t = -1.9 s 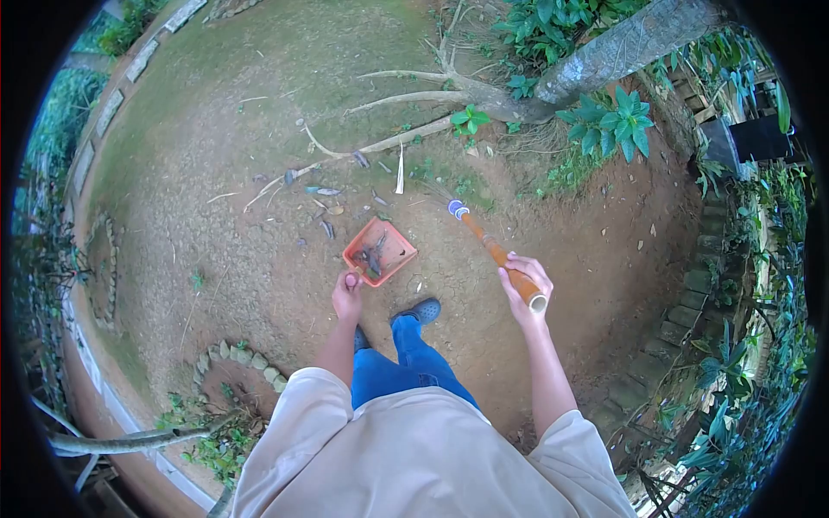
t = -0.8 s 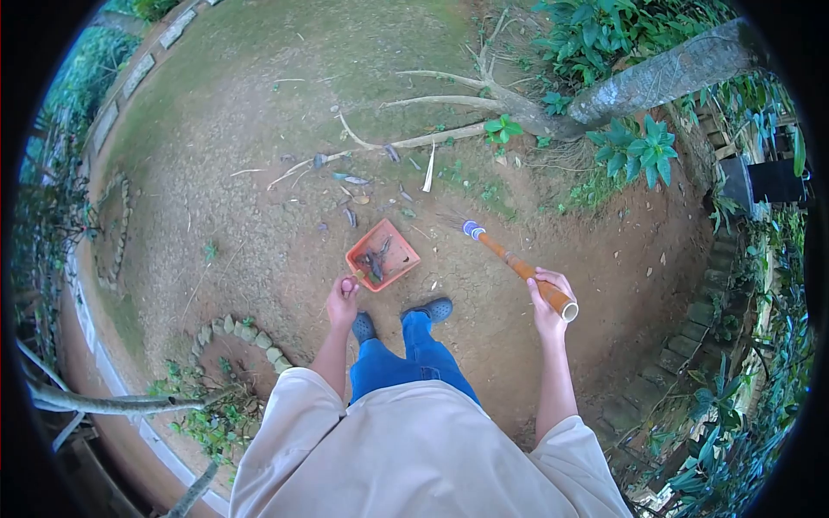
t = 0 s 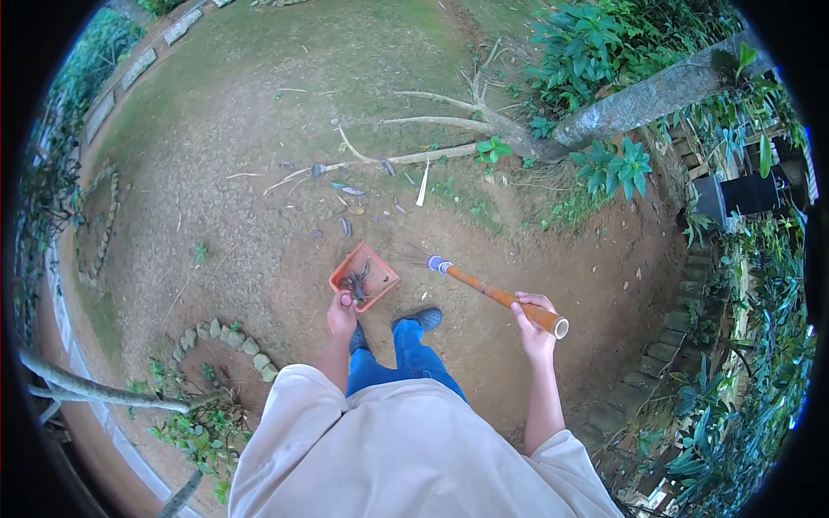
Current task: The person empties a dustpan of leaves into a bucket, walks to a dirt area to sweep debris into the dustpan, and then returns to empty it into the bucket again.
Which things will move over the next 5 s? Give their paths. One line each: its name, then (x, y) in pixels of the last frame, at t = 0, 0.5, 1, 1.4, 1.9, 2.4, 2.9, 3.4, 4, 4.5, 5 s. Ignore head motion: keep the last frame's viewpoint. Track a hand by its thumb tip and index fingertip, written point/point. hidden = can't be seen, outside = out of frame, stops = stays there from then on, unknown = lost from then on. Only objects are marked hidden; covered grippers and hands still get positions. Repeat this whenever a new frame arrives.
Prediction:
orange long-handled dustpan: (364, 276) (352, 288) (347, 285) (354, 279) (367, 278) (366, 284) (343, 281) (370, 246) (392, 246) (382, 263) (375, 276)
stick broom with orange handle: (475, 284) (447, 281) (438, 312) (463, 304) (461, 305) (456, 318) (457, 285) (472, 189) (491, 192) (473, 190) (455, 215)
long pale dry leaf: (424, 185) (424, 185) (424, 185) (424, 185) (424, 185) (424, 185) (424, 185) (424, 185) (425, 197) (414, 228) (414, 228)
left hand: (356, 302)/(348, 293) (342, 311)/(335, 302) (338, 308)/(331, 298) (342, 306)/(337, 295) (351, 303)/(348, 292) (344, 306)/(339, 295) (331, 301)/(324, 292) (362, 280)/(352, 273) (383, 280)/(372, 277) (380, 300)/(369, 298) (378, 306)/(367, 305)
right hand: (516, 305)/(521, 302) (472, 307)/(478, 304) (479, 341)/(485, 338) (489, 334)/(496, 332) (478, 332)/(484, 329) (494, 347)/(501, 344) (498, 312)/(505, 310) (500, 208)/(505, 203) (527, 195)/(531, 188) (508, 197)/(511, 190) (484, 220)/(485, 212)

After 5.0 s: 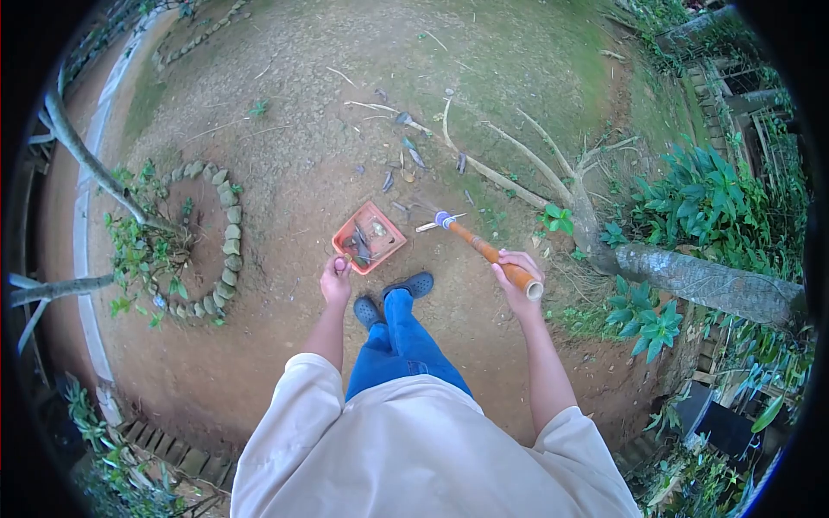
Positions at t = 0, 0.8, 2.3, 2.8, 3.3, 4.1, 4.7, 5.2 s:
orange long-handled dustpan: (368, 238) (366, 240) (380, 246) (382, 248) (374, 249) (378, 250) (366, 258) (353, 243)
stick broom with orange handle: (473, 241) (482, 233) (514, 269) (480, 287) (503, 261) (466, 275) (479, 270) (471, 228)
long pale dry leaf: (430, 225) (430, 225) (430, 225) (416, 209) (416, 216) (378, 249) (370, 247) (361, 234)
left hand: (350, 265)/(341, 257) (346, 264)/(338, 256) (363, 271)/(357, 258) (363, 271)/(358, 261) (357, 271)/(352, 260) (359, 273)/(354, 262) (345, 280)/(337, 270) (329, 263)/(321, 254)
right hand: (495, 267)/(502, 261) (516, 262)/(523, 257) (540, 303)/(548, 300) (520, 314)/(529, 311) (530, 291)/(539, 287) (505, 295)/(514, 291) (512, 301)/(522, 298) (502, 259)/(511, 254)

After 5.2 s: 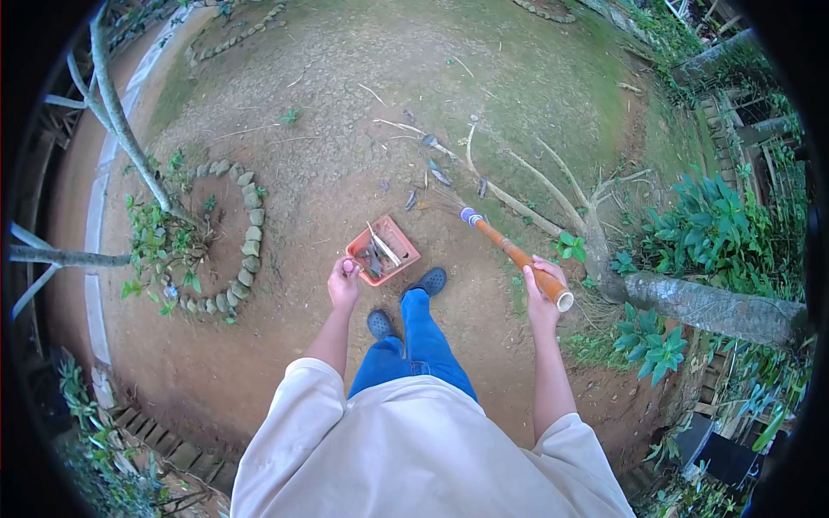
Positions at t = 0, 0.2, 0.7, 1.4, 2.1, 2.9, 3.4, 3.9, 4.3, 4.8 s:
orange long-handled dustpan: (382, 251) (378, 234) (378, 225) (375, 229) (373, 228) (358, 212) (360, 213) (371, 208) (372, 209) (365, 214)
stick broom with orange handle: (500, 241) (493, 217) (485, 214) (473, 194) (482, 193) (429, 179) (460, 176) (481, 160) (477, 176) (467, 171)
long pale dry leaf: (385, 246) (379, 234) (378, 230) (377, 235) (376, 234) (363, 219) (360, 227) (371, 223) (371, 224) (366, 227)
left hand: (357, 268)/(350, 259) (359, 254)/(350, 246) (362, 249)/(353, 240) (360, 257)/(352, 248) (348, 254)/(338, 249) (340, 234)/(330, 230) (335, 238)/(325, 235) (350, 234)/(340, 229) (349, 235)/(338, 230) (343, 240)/(333, 236)
right hand: (527, 270)/(535, 266) (513, 243)/(520, 239) (531, 232)/(540, 228) (498, 215)/(503, 209) (523, 213)/(529, 207) (453, 194)/(455, 185) (501, 194)/(506, 186) (501, 186)/(506, 180) (509, 197)/(515, 189) (498, 196)/(503, 186)

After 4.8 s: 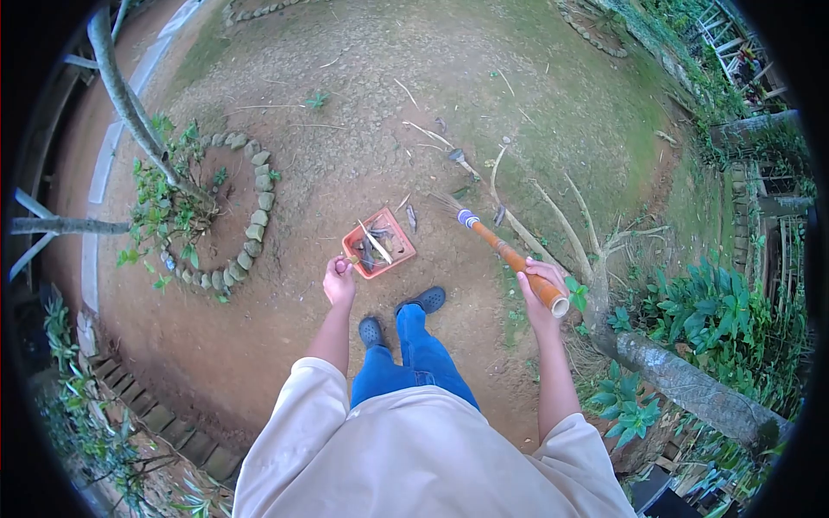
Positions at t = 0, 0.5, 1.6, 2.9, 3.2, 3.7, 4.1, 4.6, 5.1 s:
orange long-handled dustpan: (378, 242) (372, 246) (343, 252) (328, 263) (332, 261) (378, 231) (417, 210) (429, 208) (427, 209)
stick broom with orange handle: (496, 243) (466, 271) (427, 259) (388, 271) (415, 270) (511, 242) (537, 220) (558, 235) (569, 211)
long pale dry leaf: (376, 243) (365, 253) (339, 260) (324, 272) (330, 269) (372, 240) (412, 218) (424, 215) (422, 215)
left hand: (350, 266)/(341, 259) (343, 271)/(333, 264) (321, 277)/(311, 272) (309, 290)/(300, 286) (310, 286)/(300, 282) (347, 252)/(337, 246) (384, 232)/(373, 226) (399, 230)/(388, 223) (399, 237)/(390, 229)
right hand: (521, 276)/(529, 270) (505, 293)/(513, 286) (458, 280)/(464, 272) (421, 285)/(426, 278) (465, 296)/(472, 291) (549, 281)/(559, 277) (552, 253)/(559, 250) (592, 271)/(601, 266) (584, 242)/(590, 239)

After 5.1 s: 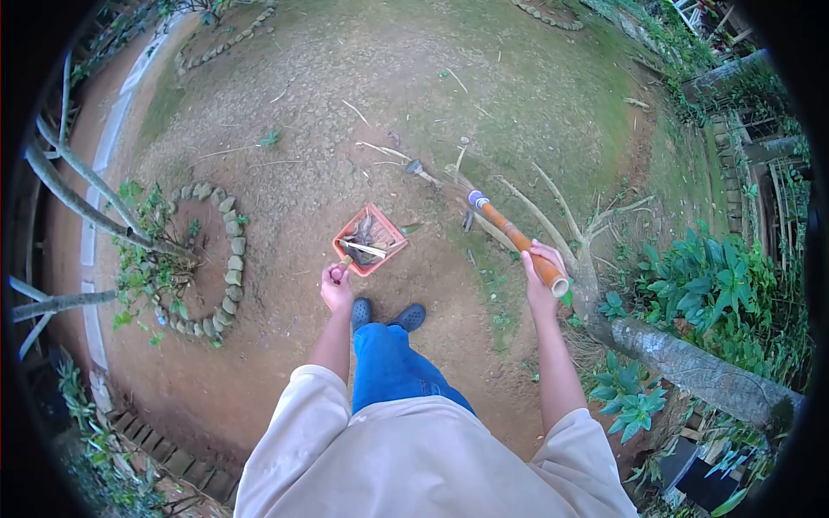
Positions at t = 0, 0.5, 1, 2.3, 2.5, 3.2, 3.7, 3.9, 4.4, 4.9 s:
orange long-handled dustpan: (369, 240) (366, 239) hidden (405, 242) (417, 238) (423, 236) (432, 248) (430, 248) (431, 246) (421, 250)
stick broom with orange handle: (503, 224) (483, 242) (496, 247) (548, 261) (528, 268) (569, 294) (529, 322) (528, 330) (558, 349) (550, 344)
long pale dry leaf: (365, 247) (362, 247) hidden (399, 249) (410, 246) (414, 241) (423, 254) (420, 253) (420, 249) (412, 254)
right hand: (525, 255)/(532, 251) (522, 271)/(530, 266) (525, 280)/(532, 276) (565, 293)/(573, 290) (548, 298)/(555, 293) (584, 333)/(594, 328) (544, 359)/(554, 357) (554, 371)/(564, 368) (575, 398)/(585, 398) (561, 379)/(571, 379)

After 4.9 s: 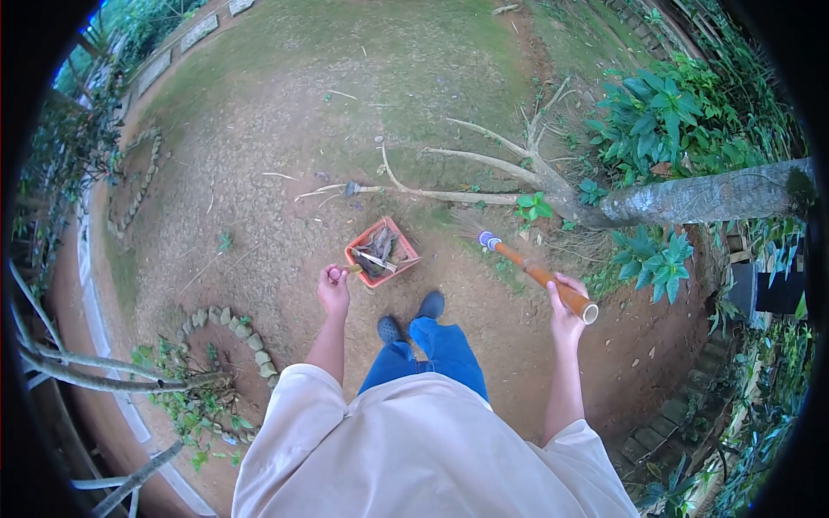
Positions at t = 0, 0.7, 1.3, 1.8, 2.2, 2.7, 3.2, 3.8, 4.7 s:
orange long-handled dustpan: (382, 253) (367, 279) (360, 285) (353, 287) (354, 285) (346, 284) (343, 289) (326, 281) (311, 216)
stick broom with orange handle: (521, 262) (457, 297) (444, 281) (436, 309) (451, 296) (427, 280) (423, 306) (411, 247) (353, 128)
long pale dry leaf: (377, 260) (363, 288) (357, 294) (352, 296) (350, 294) (344, 293) (343, 298) (327, 290) (312, 225)
left hand: (344, 273)/(334, 267) (342, 297)/(333, 291) (331, 307)/(321, 303) (329, 309)/(319, 305) (327, 309)/(316, 303) (330, 307)/(319, 304) (324, 312)/(313, 309) (300, 302)/(289, 300) (299, 251)/(289, 254)
right hand: (550, 284)/(559, 279) (490, 317)/(495, 308) (467, 309)/(472, 303) (479, 326)/(484, 316) (493, 317)/(500, 308) (456, 308)/(458, 305) (461, 326)/(466, 320) (457, 265)/(465, 255) (383, 125)/(381, 119)

